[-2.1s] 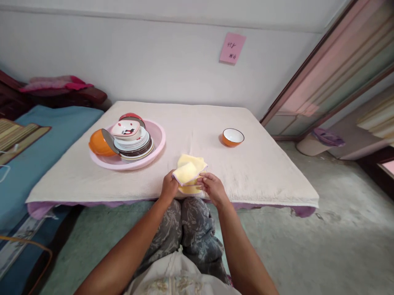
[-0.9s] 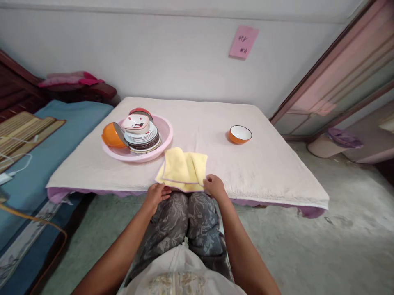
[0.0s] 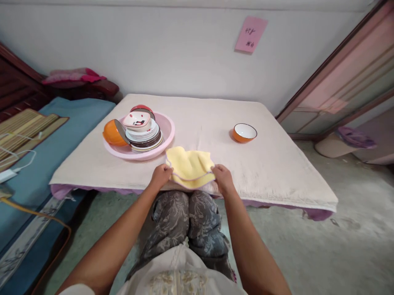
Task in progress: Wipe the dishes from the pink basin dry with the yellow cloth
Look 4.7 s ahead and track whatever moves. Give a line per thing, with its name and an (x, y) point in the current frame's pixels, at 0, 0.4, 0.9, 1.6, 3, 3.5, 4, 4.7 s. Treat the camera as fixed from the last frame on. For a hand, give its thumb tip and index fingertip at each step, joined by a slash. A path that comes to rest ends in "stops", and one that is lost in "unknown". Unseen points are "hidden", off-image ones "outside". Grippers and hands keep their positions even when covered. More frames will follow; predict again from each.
yellow cloth: (190, 168) (210, 147) (202, 165) (194, 165) (217, 169) (208, 180) (203, 194) (192, 206)
left hand: (173, 169)/(171, 173) (180, 145)/(178, 148) (174, 171)/(172, 172) (177, 172)/(175, 171) (196, 171)/(197, 174) (199, 174)/(204, 171) (193, 186)/(199, 178) (117, 143)/(106, 141)
right hand: (211, 168)/(212, 172) (243, 152)/(245, 155) (230, 179)/(231, 178) (211, 172)/(210, 164) (229, 173)/(227, 167) (227, 185)/(223, 174) (227, 192)/(206, 191) (202, 203)/(196, 198)

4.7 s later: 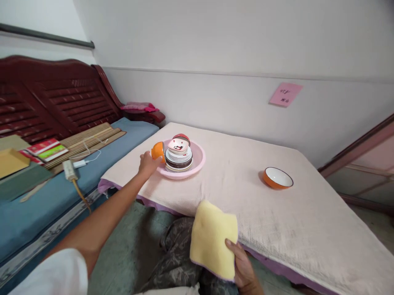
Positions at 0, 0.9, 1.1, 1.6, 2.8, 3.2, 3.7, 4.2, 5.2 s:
yellow cloth: (214, 239) (219, 239) (218, 238) (220, 237) (264, 223) (261, 216) (231, 182) (234, 190) (225, 179)
orange bowl with white interior: (158, 152) (161, 151) (161, 150) (151, 148) (216, 188) (218, 190) (224, 177) (230, 182) hidden
left hand: (162, 158)/(154, 155) (165, 150)/(155, 148) (165, 150)/(156, 148) (149, 146)/(142, 148) (206, 183)/(207, 186) (210, 183)/(210, 186) (225, 176)/(226, 174) (234, 182)/(227, 175) unknown
right hand: (226, 240)/(218, 232) (229, 240)/(222, 234) (229, 240)/(222, 233) (231, 242)/(225, 236) (279, 233)/(274, 218) (271, 220)/(266, 209) (221, 199)/(223, 190) (228, 191)/(227, 191) (219, 191)/(217, 186)

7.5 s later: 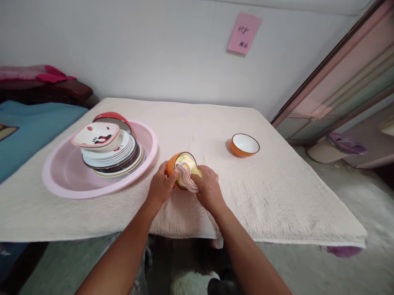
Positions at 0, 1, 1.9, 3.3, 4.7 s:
yellow cloth: (187, 172) (229, 155) (204, 180) (198, 191) (202, 180)
orange bowl with white interior: (181, 169) (185, 171) (191, 178) (190, 182) (188, 176)
left hand: (176, 170)/(175, 165) (176, 167)/(179, 169) (190, 185)/(190, 167) (187, 185)/(191, 172) (187, 183)/(183, 166)
right hand: (197, 184)/(189, 179) (223, 169)/(225, 163) (204, 173)/(205, 166) (200, 174)/(199, 165) (208, 170)/(211, 167)

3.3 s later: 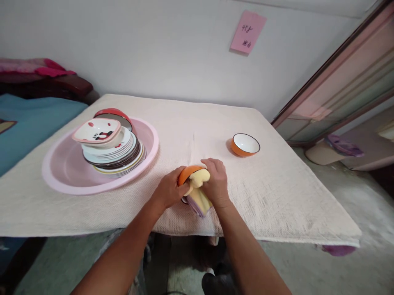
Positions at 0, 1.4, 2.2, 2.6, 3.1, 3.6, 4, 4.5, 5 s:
yellow cloth: (199, 189) (202, 179) (208, 169) (206, 173) (210, 171) (207, 172) (214, 171) (206, 173) (229, 166)
orange bowl with white interior: (191, 179) (189, 174) (196, 173) (192, 178) stops
left hand: (188, 182)/(192, 170) (188, 181)/(184, 164) (199, 188)/(188, 162) (198, 191)/(191, 166) (194, 190)/(189, 165) (189, 187)/(187, 164) (192, 187)/(187, 165) (187, 183)/(186, 165) (186, 184)/(184, 162)
right hand: (201, 172)/(200, 163) (209, 169)/(212, 166) (207, 164)/(204, 164) (196, 186)/(196, 188) (197, 182)/(194, 181) (192, 188)/(193, 188) (196, 182)/(195, 174) (193, 185)/(191, 184) (229, 169)/(227, 162)

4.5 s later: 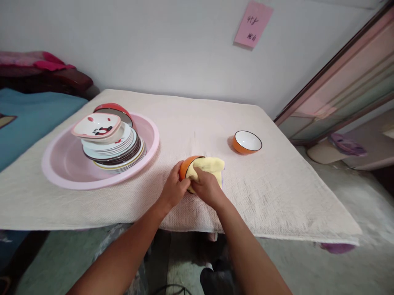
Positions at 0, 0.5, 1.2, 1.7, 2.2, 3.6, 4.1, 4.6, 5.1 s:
yellow cloth: (207, 170) (231, 163) (213, 163) (212, 163) (214, 166) (214, 166) (215, 163) (219, 162) (221, 164)
orange bowl with white interior: (192, 170) (195, 172) (190, 172) (192, 172) (197, 163) (196, 161) (189, 161) (192, 167) (196, 163)
left hand: (188, 179)/(186, 162) (186, 181)/(185, 159) (180, 176)/(184, 159) (186, 176)/(187, 168) (190, 169)/(188, 164) (186, 167)/(187, 163) (178, 166)/(180, 159) (183, 168)/(184, 163) (187, 169)/(186, 162)
right hand: (194, 181)/(192, 181) (231, 166)/(229, 160) (204, 173)/(204, 163) (208, 168)/(212, 163) (205, 168)/(205, 163) (204, 167)/(205, 159) (202, 167)/(205, 162) (209, 167)/(213, 163) (209, 166)/(211, 162)

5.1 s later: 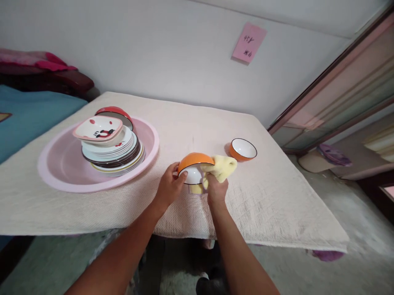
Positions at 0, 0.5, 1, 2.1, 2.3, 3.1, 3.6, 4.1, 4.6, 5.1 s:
yellow cloth: (219, 170) (213, 169) (214, 166) (213, 174) (220, 172) (199, 173) (196, 177) (193, 177) (206, 179) (205, 178)
orange bowl with white interior: (195, 168) (188, 167) (190, 174) (185, 168) (184, 167) (190, 171) (193, 176) (192, 173) (182, 167) (181, 168)
left hand: (186, 174)/(184, 167) (181, 170)/(181, 163) (182, 176)/(182, 160) (176, 169)/(180, 167) (177, 172)/(177, 163) (187, 188)/(181, 161) (186, 185)/(184, 163) (184, 183)/(184, 162) (180, 176)/(178, 160) (179, 175)/(177, 165)
right hand: (207, 172)/(209, 168) (201, 172)/(202, 165) (204, 172)/(206, 169) (213, 173)/(210, 167) (223, 168)/(221, 161) (187, 182)/(184, 175) (200, 188)/(197, 187) (196, 190)/(193, 187) (218, 176)/(212, 173) (231, 167)/(213, 164)

